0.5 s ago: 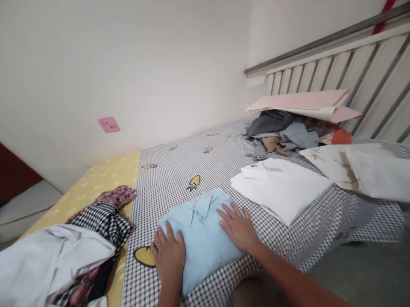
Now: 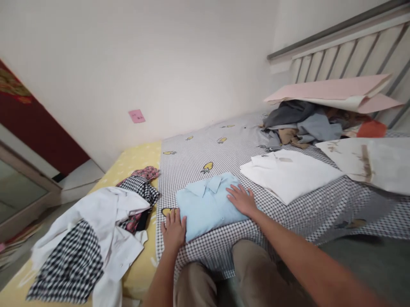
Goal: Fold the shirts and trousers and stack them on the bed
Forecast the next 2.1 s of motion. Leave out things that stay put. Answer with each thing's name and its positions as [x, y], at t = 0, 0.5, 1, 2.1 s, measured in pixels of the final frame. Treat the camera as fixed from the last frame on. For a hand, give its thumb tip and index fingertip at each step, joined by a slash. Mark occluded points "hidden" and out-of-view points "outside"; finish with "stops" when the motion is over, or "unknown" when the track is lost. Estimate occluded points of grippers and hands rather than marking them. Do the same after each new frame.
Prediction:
light blue collared shirt: [210, 205] [210, 205] [210, 205] [228, 181]
left hand: [182, 217]/[178, 209] [176, 234]/[174, 224] [177, 219]/[176, 218] [206, 180]/[200, 178]
right hand: [229, 195]/[226, 188] [210, 234]/[200, 222] [228, 218]/[221, 206] [256, 165]/[250, 161]

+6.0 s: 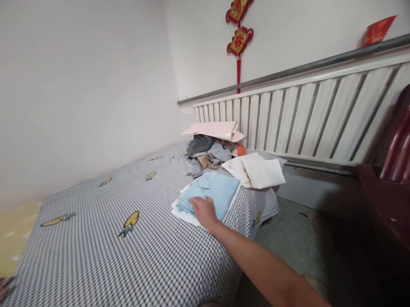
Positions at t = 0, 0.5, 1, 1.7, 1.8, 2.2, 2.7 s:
right hand: [195, 203]/[189, 199] [219, 196]/[226, 190] [183, 219]/[181, 209] outside/[145, 286] [149, 306]/[145, 285] [149, 305]/[148, 282] outside/[151, 282]

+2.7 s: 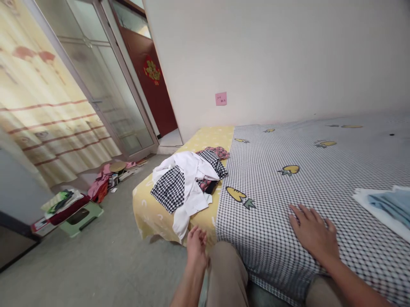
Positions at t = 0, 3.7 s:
white long-sleeved shirt: [190, 173] [294, 268]
left hand: [202, 229]/[198, 226] [216, 263]/[213, 248]

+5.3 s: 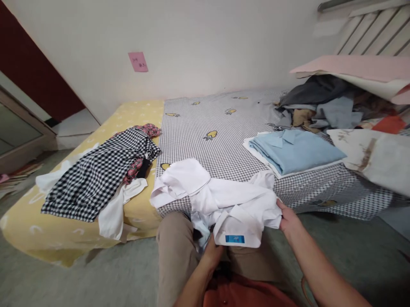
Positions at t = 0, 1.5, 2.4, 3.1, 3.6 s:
white long-sleeved shirt: [221, 205] [216, 201] [240, 209] [205, 226] [200, 220]
left hand: [228, 240]/[221, 227] [232, 264]/[241, 262] [238, 254]/[219, 224] [153, 251]/[156, 264] [153, 243]/[150, 236]
right hand: [270, 196]/[271, 197] [243, 201]/[241, 196] [279, 217]/[269, 215] [243, 209]/[243, 191] [256, 199]/[255, 196]

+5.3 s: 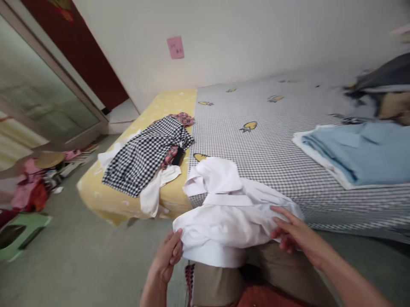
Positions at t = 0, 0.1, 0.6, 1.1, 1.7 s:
right hand: [270, 215]/[269, 210] [269, 215]/[268, 214] [267, 222]/[264, 208] [272, 238]/[270, 222] [281, 224]/[273, 224]

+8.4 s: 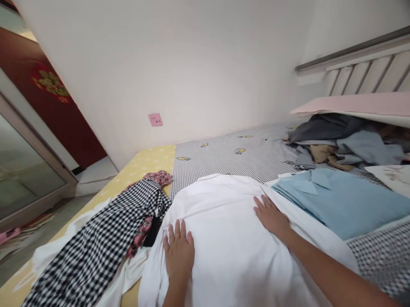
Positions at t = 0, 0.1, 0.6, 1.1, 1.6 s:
left hand: [187, 234]/[183, 221] [187, 234]/[183, 221] [182, 238]/[181, 230] [191, 228]/[194, 214] [186, 208]/[182, 201]
right hand: [257, 208]/[254, 198] [257, 213]/[253, 203] [245, 236]/[243, 230] [229, 234]/[224, 220] [230, 232]/[225, 219]

